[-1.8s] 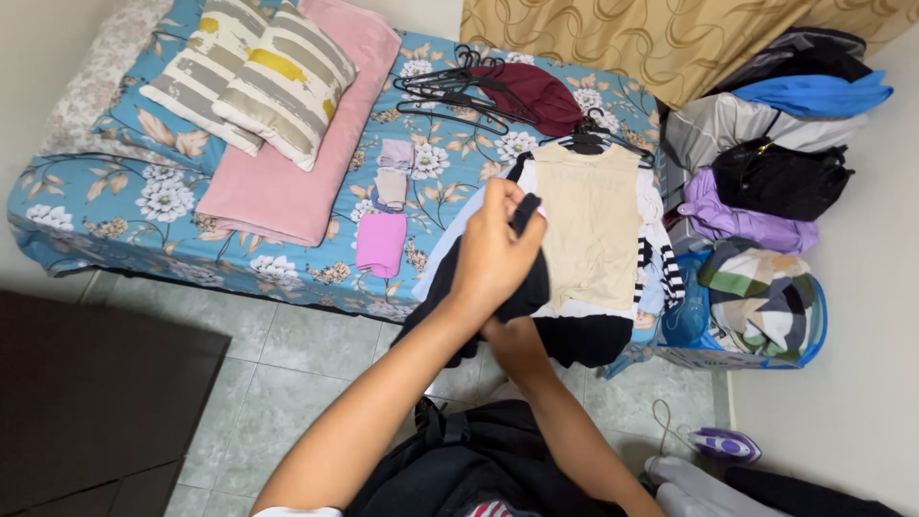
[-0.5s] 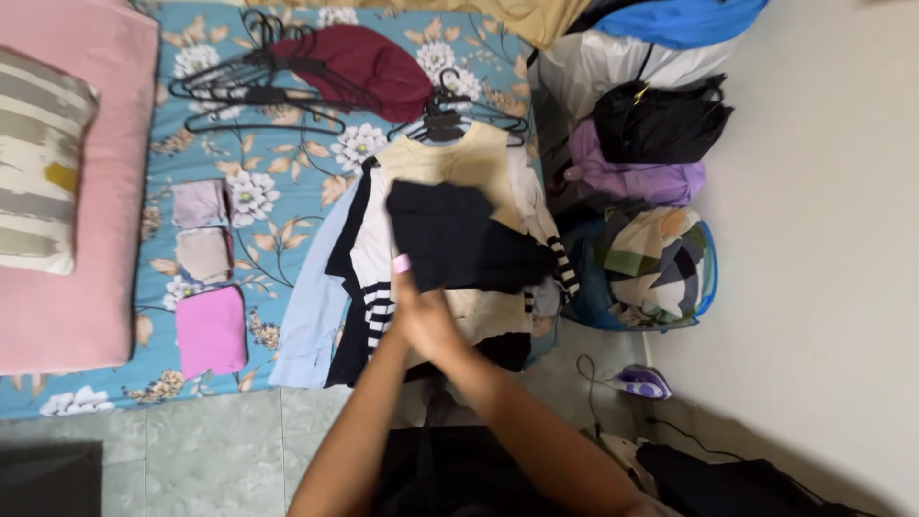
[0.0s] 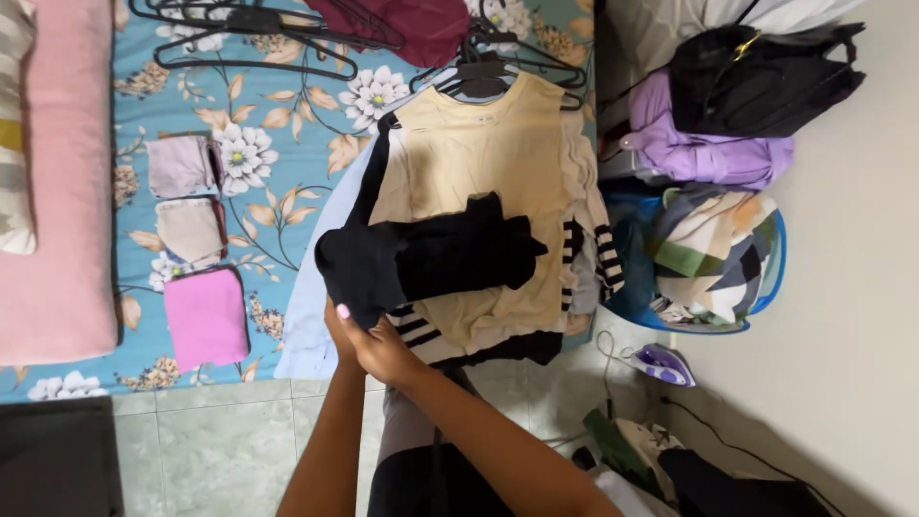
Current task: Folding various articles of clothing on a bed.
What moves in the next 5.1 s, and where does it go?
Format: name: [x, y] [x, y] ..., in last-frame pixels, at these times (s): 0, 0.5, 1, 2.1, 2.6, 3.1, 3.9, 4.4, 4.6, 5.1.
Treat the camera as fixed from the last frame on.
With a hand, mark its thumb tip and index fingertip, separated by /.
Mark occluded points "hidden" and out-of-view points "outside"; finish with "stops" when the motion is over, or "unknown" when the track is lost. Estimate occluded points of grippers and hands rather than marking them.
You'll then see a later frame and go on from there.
black garment: [424, 258] [403, 251] [359, 263] [364, 259] [362, 263] [366, 266] [371, 264] stops
left hand: [354, 293]/[350, 276] [310, 286]/[284, 269] [251, 300]/[245, 293] [471, 260]/[457, 246] [493, 287]/[487, 255] [493, 279]/[485, 254] [504, 279]/[486, 252] [490, 274]/[488, 253] [492, 277]/[489, 253] [486, 262]/[476, 248]
right hand: [341, 311]/[338, 293] [301, 313]/[304, 287] [473, 265]/[467, 233] [528, 243]/[537, 238] [496, 252]/[510, 261] [526, 251]/[532, 242] [540, 262]/[536, 233] [520, 278]/[519, 274] [540, 282]/[527, 267] [480, 220]/[489, 203]

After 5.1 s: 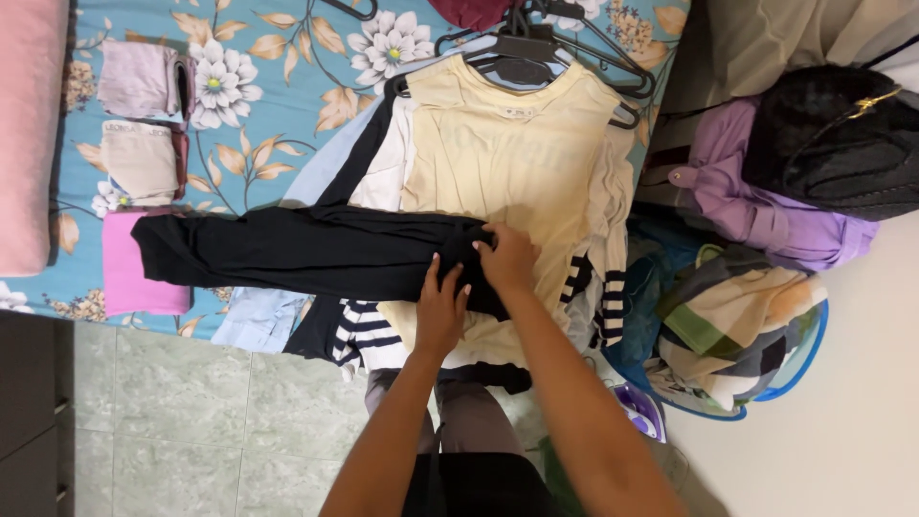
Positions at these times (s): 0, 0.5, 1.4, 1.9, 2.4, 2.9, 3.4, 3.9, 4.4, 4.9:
left hand: [467, 289]/[462, 268] [457, 304]/[459, 279] [460, 290]/[452, 290] [458, 314]/[456, 280] [424, 309]/[404, 269] [402, 310]/[381, 281] [401, 315]/[380, 286] [432, 320]/[417, 283] [467, 333]/[461, 293] [470, 328]/[464, 289]
right hand: [473, 240]/[490, 221] [462, 304]/[481, 294] [520, 285]/[524, 291] [528, 296]/[536, 277] [526, 275]/[540, 280] [489, 289]/[502, 280] [494, 283]/[517, 274] [519, 272]/[552, 261] [507, 245]/[499, 239] [523, 230]/[540, 229]

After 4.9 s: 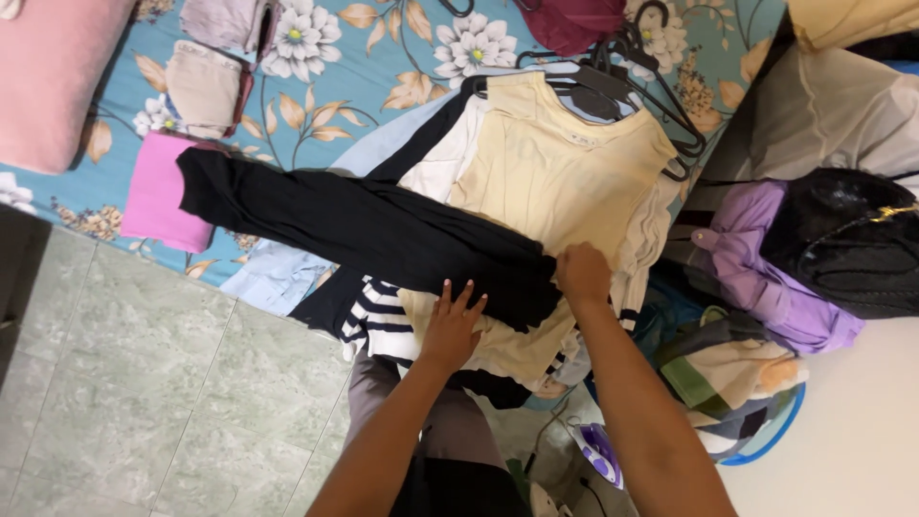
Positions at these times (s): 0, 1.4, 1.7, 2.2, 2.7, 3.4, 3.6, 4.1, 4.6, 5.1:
black garment: [373, 225] [298, 230] [266, 215] [289, 213] [302, 218] [407, 266] stops
left hand: [481, 335]/[485, 296] [228, 228]/[276, 201] [182, 211]/[230, 196] [222, 219]/[212, 216] [236, 203]/[224, 202] [327, 252]/[326, 252] [331, 228]/[326, 227] [322, 220]/[321, 221] [351, 207]/[343, 207] [320, 199]/[316, 210]
right hand: [553, 254]/[568, 257] [320, 206]/[336, 206] [256, 183]/[282, 191] [347, 204]/[395, 172] [352, 225]/[379, 221] [477, 281]/[493, 277] [474, 277]/[493, 273] [470, 270]/[486, 271] [469, 260]/[483, 257] [474, 249]/[498, 258]

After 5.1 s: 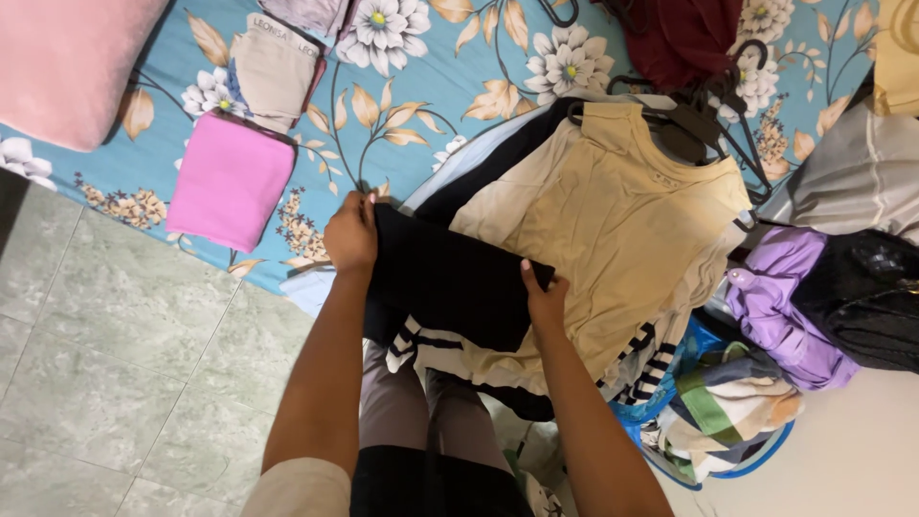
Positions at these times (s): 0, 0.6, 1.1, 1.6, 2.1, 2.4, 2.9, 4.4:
black garment: [451, 283] [458, 289] [426, 316] [403, 348] [445, 348] [439, 357] [432, 355] [340, 233]
left hand: [373, 196]/[366, 206] [421, 243]/[392, 201] [409, 298]/[422, 281] [402, 294]/[418, 278] [380, 318]/[401, 300] [361, 321]/[383, 303] [349, 285]/[373, 272] [301, 243]/[300, 251]
right hand: [526, 265]/[545, 274] [513, 297]/[511, 290] [407, 407]/[427, 364] [358, 456]/[376, 399] [472, 360]/[510, 317] [473, 343]/[487, 341] [470, 336]/[463, 313] [366, 202]/[390, 191]

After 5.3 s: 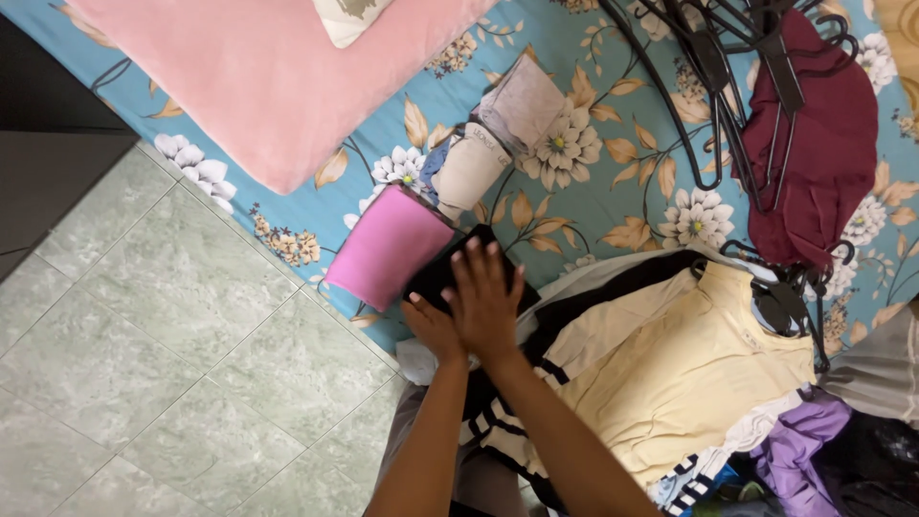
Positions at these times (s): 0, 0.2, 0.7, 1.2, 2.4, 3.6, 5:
black garment: [462, 283] [464, 283] [464, 287] [412, 269] [377, 228] [355, 244] [355, 244]
pale yellow sleeveless top: [686, 381] [686, 381] [686, 381] [686, 381] [686, 381] [686, 381] [646, 480]
black plastic hanger: [775, 309] [775, 309] [775, 309] [775, 309] [775, 309] [775, 309] [709, 437]
left hand: [413, 296]/[421, 298] [415, 297]/[419, 292] [448, 296]/[410, 301] [390, 291]/[398, 276] [416, 240]/[405, 204] [540, 358]/[537, 355] [682, 401]/[689, 390]
right hand: [456, 285]/[472, 254] [445, 301]/[464, 260] [455, 292]/[464, 254] [404, 297]/[417, 256] [372, 265]/[380, 220] [668, 387]/[675, 380] [731, 470]/[734, 455]

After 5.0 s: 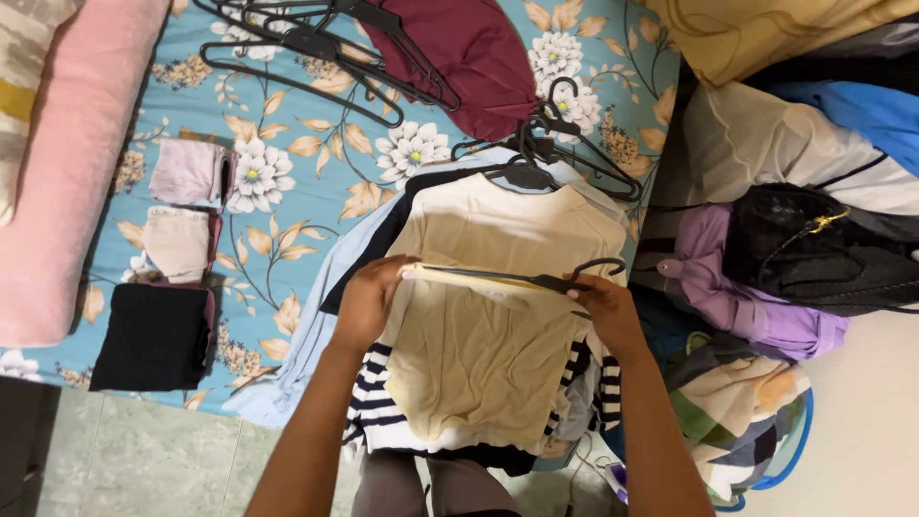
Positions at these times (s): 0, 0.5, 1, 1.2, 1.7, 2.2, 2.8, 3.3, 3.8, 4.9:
pale yellow sleeveless top: [481, 352] [486, 345] [481, 357] [467, 352] [457, 340] [473, 328] [454, 279] [430, 360] [386, 507] outside
black plastic hanger: [538, 281] [557, 199] [439, 145] [430, 154] [362, 67] stops
left hand: [404, 271]/[416, 260] [459, 335]/[465, 333] [460, 381]/[462, 383] [460, 371]/[461, 372] [437, 304]/[438, 305] [453, 361]/[432, 353] [419, 371]/[419, 342] [411, 424]/[404, 382] outside/[367, 486] outside
right hand: [571, 295]/[567, 281] [560, 221]/[556, 214] [450, 145]/[452, 145] [428, 151]/[442, 148] [395, 118]/[396, 103] [485, 262]/[480, 257] [428, 396]/[434, 377] [419, 453]/[438, 420] [419, 485]/[416, 466] outside

